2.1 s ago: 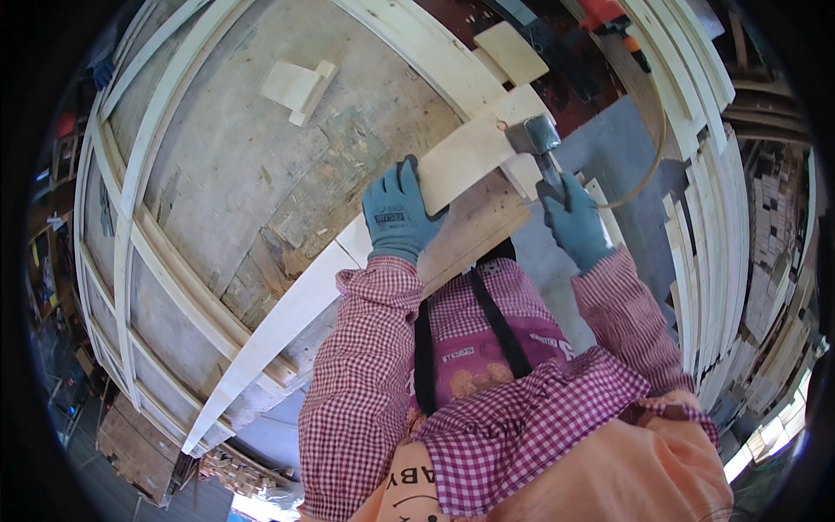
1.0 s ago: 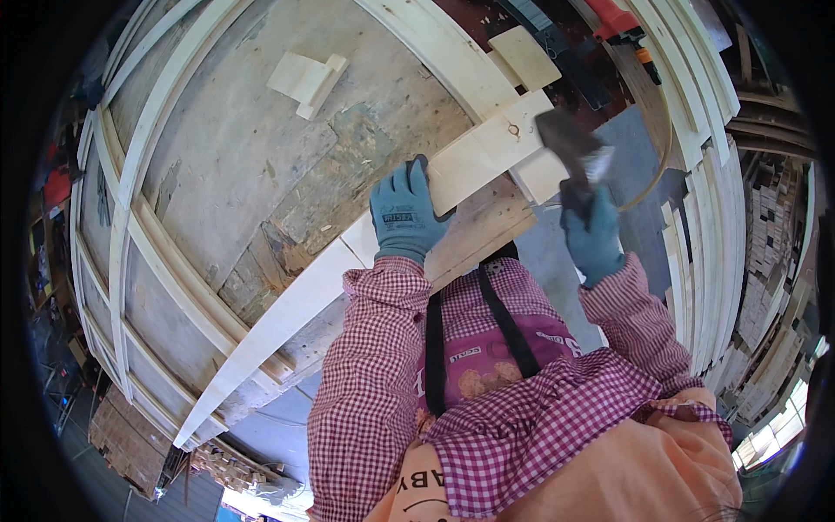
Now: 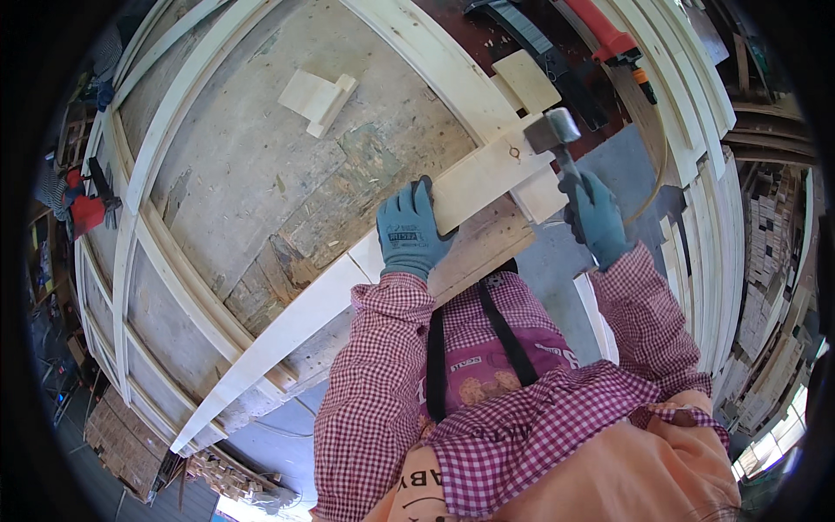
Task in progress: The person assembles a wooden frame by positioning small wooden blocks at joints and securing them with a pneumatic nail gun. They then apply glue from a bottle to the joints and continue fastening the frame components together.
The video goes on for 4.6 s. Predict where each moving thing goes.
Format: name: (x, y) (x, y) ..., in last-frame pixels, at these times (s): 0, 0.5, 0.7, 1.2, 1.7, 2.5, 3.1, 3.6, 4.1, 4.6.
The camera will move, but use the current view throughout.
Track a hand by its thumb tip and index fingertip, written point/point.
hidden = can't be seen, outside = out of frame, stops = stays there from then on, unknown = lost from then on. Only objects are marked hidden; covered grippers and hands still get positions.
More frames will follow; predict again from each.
metal hammer: (564, 154) (533, 151) (490, 3) outside stops
red pneumatic nail gun: (594, 29) (594, 29) (594, 29) outside (572, 7) (579, 84) (579, 84) (579, 84) (554, 4) (648, 0)
left hand: (450, 225)/(422, 180) (454, 229)/(424, 186) (456, 231)/(430, 188) (456, 236)/(428, 191) (450, 231)/(420, 187) (439, 228)/(411, 187) (440, 232)/(411, 189) (445, 240)/(408, 186) (405, 360)/(357, 370) (326, 390)/(303, 404)
right hand: (573, 190)/(567, 187) (549, 163)/(543, 163) (486, 16)/(482, 5) outside (601, 22)/(596, 6) (543, 203)/(545, 187) (528, 207)/(547, 185) (573, 179)/(572, 157) (566, 14)/outside (662, 36)/(664, 27)

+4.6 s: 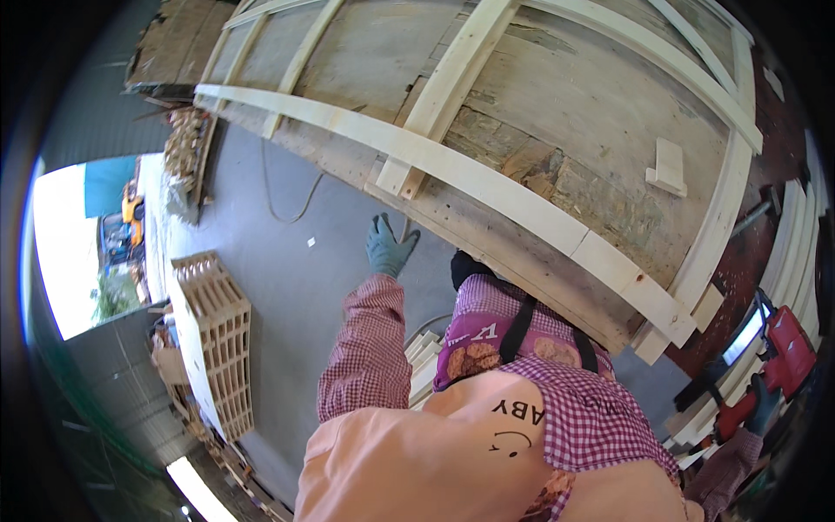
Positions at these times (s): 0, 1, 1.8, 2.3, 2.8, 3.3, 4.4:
red pneumatic nail gun: (772, 365) (475, 261) (440, 246) (453, 249) (444, 258) (447, 262) (463, 201)
left hand: (417, 232)/(384, 212) (412, 187)/(411, 183) (410, 193)/(411, 192) (414, 192)/(413, 193) (385, 168)/(387, 135) (389, 153)/(403, 121) (391, 155)/(404, 124)
right hand: (757, 380)/(761, 380) (459, 273)/(467, 262) (410, 257)/(428, 250) (421, 263)/(438, 249) (427, 262)/(442, 245) (432, 268)/(452, 252) (428, 209)/(441, 203)

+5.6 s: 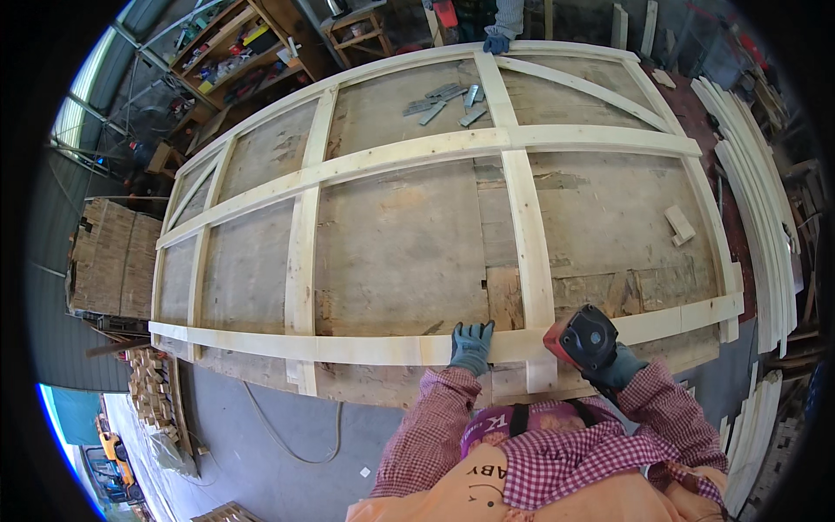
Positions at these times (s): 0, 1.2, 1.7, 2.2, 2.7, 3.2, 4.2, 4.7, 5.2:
red pneumatic nail gun: (582, 343) (589, 346) (599, 348) (605, 349) (609, 360) (619, 340) (624, 336) (617, 172) (565, 123)
left hand: (492, 367)/(490, 322) (489, 366)/(487, 326) (491, 363)/(489, 324) (489, 363)/(490, 322) (490, 363)/(490, 322) (490, 362)/(490, 322) (499, 338)/(485, 325) (485, 327)/(476, 321) (485, 335)/(478, 325)
right hand: (585, 372)/(585, 364) (582, 367)/(576, 347) (587, 372)/(579, 350) (594, 375)/(591, 359) (598, 387)/(598, 364) (603, 377)/(605, 376) (619, 377)/(615, 364) (611, 174)/(609, 180) (549, 122)/(551, 131)

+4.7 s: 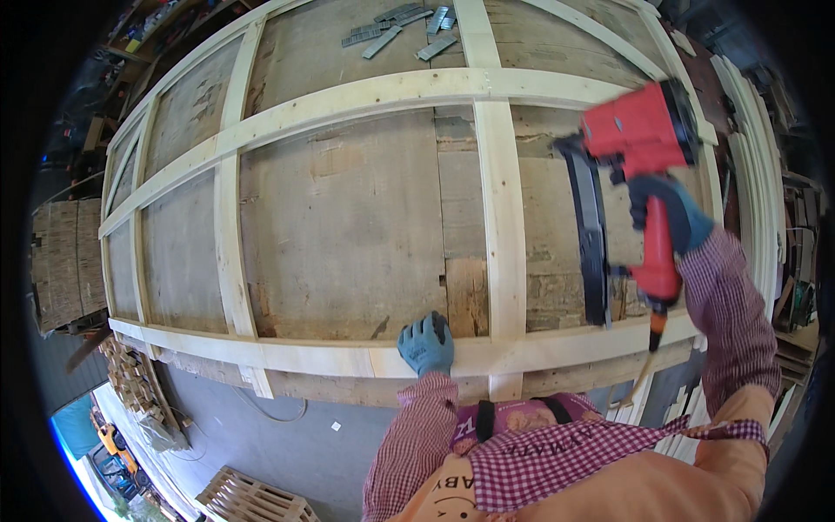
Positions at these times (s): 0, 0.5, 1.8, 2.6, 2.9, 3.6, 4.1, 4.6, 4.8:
metal hammer: (728, 186) (728, 186) (728, 186) (728, 186) (728, 186) (728, 186) (728, 186) (731, 200) (733, 206)
red pneumatic nail gun: (634, 163) (561, 68) (551, 61) (542, 70) (548, 71) (625, 208) stops
left hand: (443, 324)/(433, 316) (443, 334)/(435, 322) (446, 335)/(436, 321) (447, 336)/(436, 322) (447, 335)/(436, 322) (428, 332)/(418, 324) (418, 334)/(415, 326) (403, 344)/(397, 332) (398, 343)/(389, 336)
right hand: (638, 187)/(632, 190) (551, 74)/(552, 85) (540, 69)/(542, 77) (538, 80)/(543, 89) (544, 85)/(547, 93) (625, 221)/(624, 217) (695, 228)/(695, 224) (726, 234)/(731, 236) (724, 241)/(728, 244)

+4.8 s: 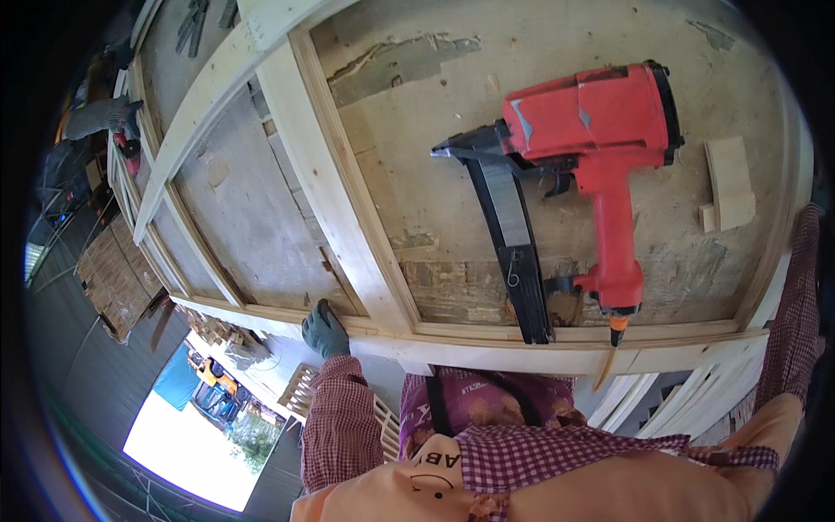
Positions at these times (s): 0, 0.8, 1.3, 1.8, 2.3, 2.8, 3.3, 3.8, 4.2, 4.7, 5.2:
metal hammer: hidden hidden hidden (140, 52) (166, 24) (263, 20) (344, 200) (714, 284) (751, 220) (746, 255) (746, 255)
air hose with orange coupler: (608, 361) (608, 361) (608, 361) (608, 361) (608, 361) (608, 361) (608, 361) (608, 361) (608, 361) (626, 340) (605, 380)
left hand: (327, 310)/(322, 302) (334, 281)/(317, 271) (387, 209)/(326, 192) (388, 215)/(333, 197) (389, 217)/(327, 199) (390, 214)/(332, 196) (383, 211)/(329, 195) (376, 208)/(319, 195) (373, 209)/(317, 196) (377, 204)/(325, 190) (394, 320)/(364, 301)
right hand: (802, 200)/(806, 206) (804, 306)/(793, 287) outside/(421, 328) (184, 78)/(198, 54) (220, 41)/(246, 38) (326, 43)/(354, 36) (413, 192)/(427, 203) (689, 306)/(708, 292) (746, 244)/(771, 238) (636, 264)/(638, 252) (657, 271)/(646, 302)

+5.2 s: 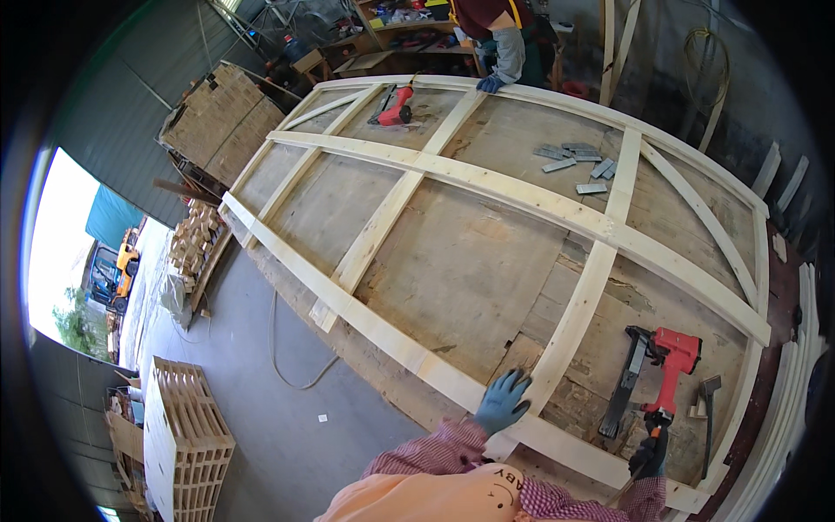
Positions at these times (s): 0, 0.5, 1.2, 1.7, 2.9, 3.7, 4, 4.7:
air hose with orange coupler: (637, 472) (638, 426) (641, 420) (640, 429) (611, 495) (551, 437) (486, 415) (444, 378)
left hand: (528, 401)/(529, 376) (495, 433)/(498, 393) (494, 435)/(499, 393) (497, 435)/(502, 391) (493, 436)/(496, 393) (534, 478)/(547, 464) (486, 389)/(495, 386) (442, 361)/(440, 343)
right hand: (664, 431)/(655, 447) (654, 411)/(642, 431) (657, 410)/(647, 428) (655, 406)/(644, 413) (670, 441)/(656, 441) (537, 427)/(542, 412) (624, 415)/(636, 406) (649, 395)/(659, 393)

